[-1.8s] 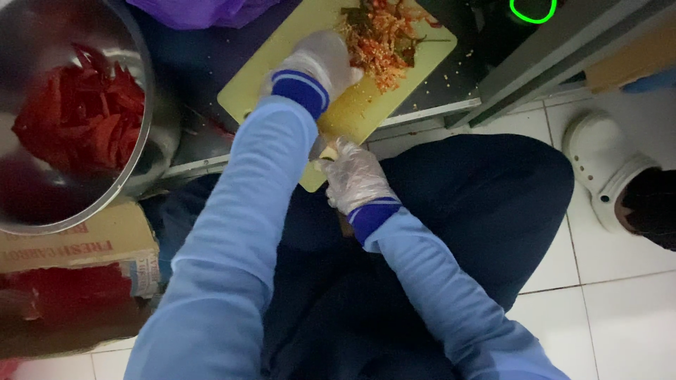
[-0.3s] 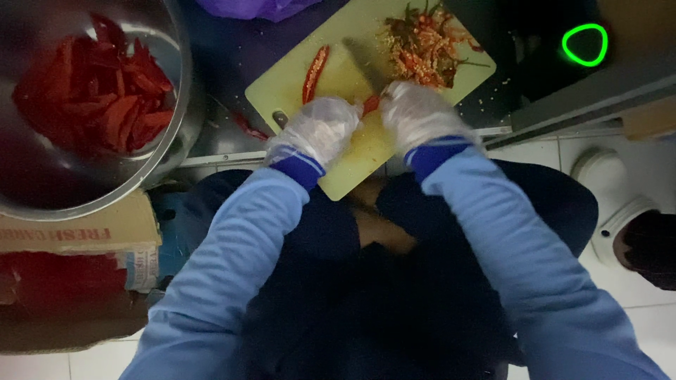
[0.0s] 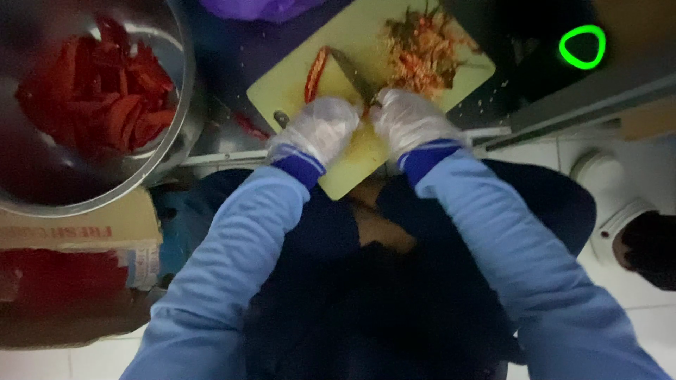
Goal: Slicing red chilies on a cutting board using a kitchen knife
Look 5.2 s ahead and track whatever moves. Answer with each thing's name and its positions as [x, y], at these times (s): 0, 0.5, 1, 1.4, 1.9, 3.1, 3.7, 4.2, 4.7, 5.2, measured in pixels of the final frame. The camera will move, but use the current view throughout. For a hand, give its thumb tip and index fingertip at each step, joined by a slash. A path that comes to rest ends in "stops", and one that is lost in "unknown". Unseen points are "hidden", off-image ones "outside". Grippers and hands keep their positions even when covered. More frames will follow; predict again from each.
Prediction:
kitchen knife: [357, 82] [390, 61] [420, 61] [413, 66] [413, 68] [368, 89] [364, 115] [394, 96] [405, 93] [395, 100]
long red chili half: [364, 111] [377, 99] [378, 96] [379, 92] [379, 92] [352, 113] [357, 109] [363, 111] [207, 41] hidden
seedy red chili half: [316, 74] [316, 74] [316, 74] [316, 74] [316, 74] [316, 74] [316, 74] [316, 74] [316, 74] [335, 65]
left hand: [345, 127]/[351, 121] [362, 114]/[350, 120] [398, 139]/[368, 75] [196, 93]/[358, 11] [196, 99]/[380, 54] [339, 115]/[330, 121] [338, 110]/[327, 119] [346, 113]/[330, 125] [187, 88]/[190, 117] [331, 65]/[316, 72]
right hand: [385, 111]/[380, 113] [408, 92]/[408, 92] [413, 91]/[428, 97] [408, 97]/[425, 96] [411, 100]/[423, 102] [376, 113]/[379, 123] [375, 144]/[382, 144] [406, 129]/[406, 130] [409, 126]/[416, 134] [410, 122]/[406, 123]

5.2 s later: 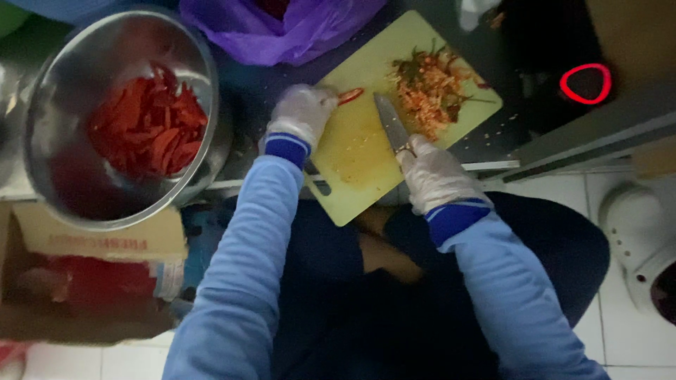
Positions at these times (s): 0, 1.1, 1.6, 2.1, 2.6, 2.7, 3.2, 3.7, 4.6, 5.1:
kitchen knife: [395, 131] [357, 82] [377, 66] [351, 103] [355, 94] [361, 87] [375, 91] [389, 100] [335, 102] [342, 96]
seedy red chili half: [344, 97] [337, 122] [347, 115] [346, 125] [350, 118] [352, 114] [353, 118] [346, 115] [339, 124] [340, 122]
left hand: [340, 97]/[327, 104] [340, 132]/[341, 131] [341, 130]/[344, 128] [342, 131]/[345, 127] [342, 133]/[345, 129] [343, 133]/[345, 129] [345, 131]/[346, 130] [337, 107]/[331, 112] [325, 123]/[321, 130] [325, 126]/[322, 131]
right hand: [408, 151]/[407, 151] [378, 128]/[381, 119] [407, 118]/[401, 103] [381, 131]/[379, 118] [368, 127]/[375, 121] [368, 125]/[375, 121] [391, 110]/[392, 108] [396, 145]/[405, 126] [337, 117]/[353, 114] [346, 115]/[357, 118]

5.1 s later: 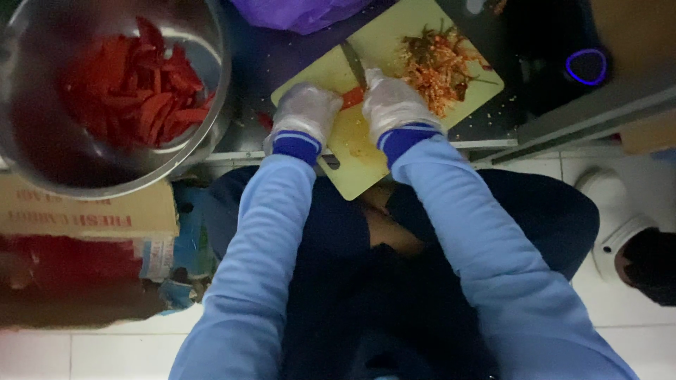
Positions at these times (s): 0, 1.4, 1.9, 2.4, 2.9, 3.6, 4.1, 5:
kitchen knife: [358, 70] [379, 57] [384, 61] [418, 61] [375, 103] [361, 83] [325, 85] [379, 91]
seedy red chili half: [351, 98] [372, 84] [369, 86] [359, 87] outside hidden hidden hidden
small dark red chili: [265, 120] [265, 120] [265, 120] [265, 120] [265, 120] [282, 134] [275, 88] [359, 105]
left hand: [335, 102]/[329, 108] [361, 97]/[355, 106] [357, 124]/[353, 103] [353, 98]/[336, 100] [160, 9]/[164, 50] [270, 132]/[268, 133] [270, 86]/[276, 92] [356, 98]/[354, 108]
right hand: [363, 89]/[370, 95] [388, 91]/[383, 69] [404, 90]/[389, 73] [419, 88]/[424, 56] [398, 121]/[387, 114] [388, 109]/[370, 78] [357, 106]/[334, 76] [397, 121]/[396, 93]

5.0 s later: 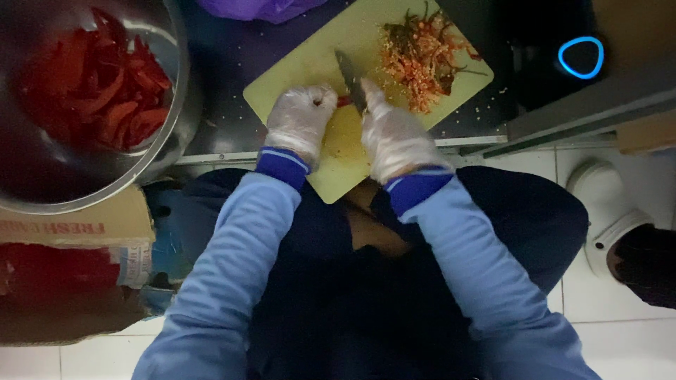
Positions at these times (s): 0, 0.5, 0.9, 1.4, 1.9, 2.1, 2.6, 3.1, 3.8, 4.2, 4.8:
kitchen knife: [356, 89] [341, 77] [360, 90] [387, 107] [369, 95] [363, 85] [360, 85] [351, 86] [337, 87] [332, 81] [331, 84]
small dark red chili: [338, 101] [341, 96] [336, 101] [337, 96] [347, 94] [346, 90] [349, 88] [344, 98] stops
left hand: [334, 95]/[333, 105] [332, 94]/[329, 101] [330, 98]/[328, 108] [329, 95]/[327, 98] [341, 89]/[335, 98] [341, 87]/[332, 97] [341, 94]/[331, 98] [329, 110]/[328, 104] [326, 112]/[325, 113] [329, 112]/[321, 117] [331, 114]/[330, 118]
right hand: [376, 121]/[374, 90] [358, 110]/[359, 94] [387, 137]/[381, 100] [407, 111]/[402, 120] [379, 104]/[380, 109] [371, 113]/[375, 101] [370, 122]/[372, 107] [365, 112]/[370, 105] [346, 108]/[353, 104] [344, 107]/[344, 106] [351, 110]/[350, 100]

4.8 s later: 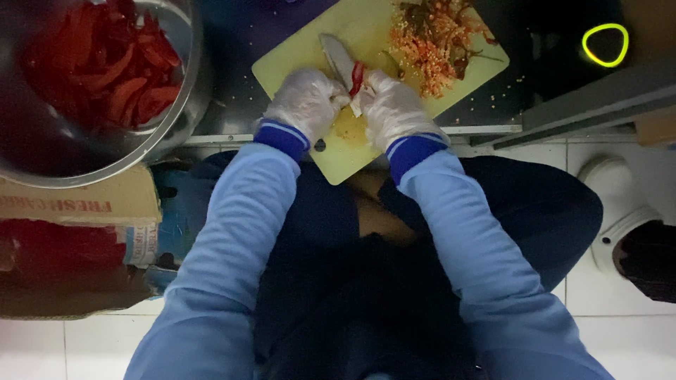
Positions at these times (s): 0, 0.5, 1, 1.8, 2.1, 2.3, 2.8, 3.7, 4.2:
kitchen knife: [344, 68] [345, 73] [349, 80] [354, 80] [343, 79] [339, 76] [360, 83] [357, 77] [365, 69]
small dark red chili: [357, 79] [358, 85] [365, 87] [358, 90] [356, 83] [355, 82] [336, 53] [314, 42] [314, 42]
left hand: [343, 99]/[341, 102] [350, 103]/[344, 106] [346, 106]/[347, 106] [343, 106]/[333, 108] [345, 101]/[331, 107] [334, 106]/[328, 105] [326, 75]/[306, 87] [360, 98]/[351, 105] [361, 98]/[355, 103]
right hand: [363, 95]/[363, 85] [363, 100]/[364, 93] [374, 112]/[370, 101] [361, 104]/[361, 111] [349, 107]/[352, 106] [345, 111]/[348, 107] [376, 96]/[374, 95] [364, 94]/[376, 96] [384, 98]/[378, 81]

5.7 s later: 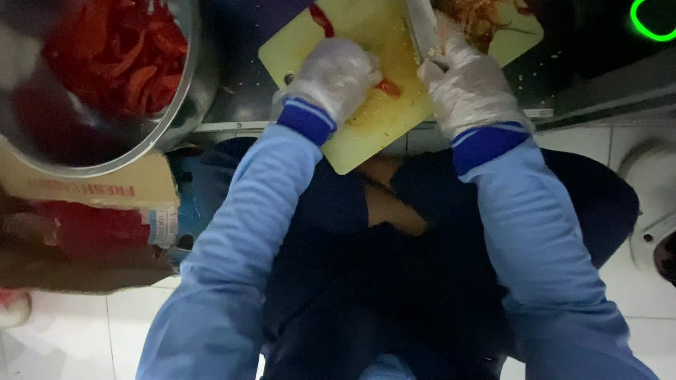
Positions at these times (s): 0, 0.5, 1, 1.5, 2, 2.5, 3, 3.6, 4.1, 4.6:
kitchen knife: [425, 32] [369, 47] [398, 32] [412, 28] [416, 34] [368, 44] [349, 42] [353, 16] [384, 7] [409, 25]
small dark red chili: [322, 20] [322, 20] [322, 20] [322, 20] [332, 20] [353, 55] [361, 51] [370, 46] [361, 48] [372, 64]
small red chili half: [387, 87] [374, 76] [381, 68] hidden hidden hidden hidden hidden hidden hidden
left hand: [373, 77]/[364, 75] [359, 87]/[360, 84] [371, 71]/[350, 76] [280, 5]/[260, 17] [332, 19]/[318, 29] [344, 60]/[337, 66] [354, 52]/[339, 62] [360, 51]/[338, 60] [354, 56]/[349, 69] [356, 46]/[343, 50]
right hand: [425, 70]/[438, 20] [387, 86]/[383, 48] [405, 73]/[410, 33] [417, 71]/[424, 29] [420, 75]/[426, 31] [381, 78]/[381, 40] [362, 79]/[357, 43] [376, 50]/[376, 15] [394, 43]/outside [405, 61]/[421, 16]

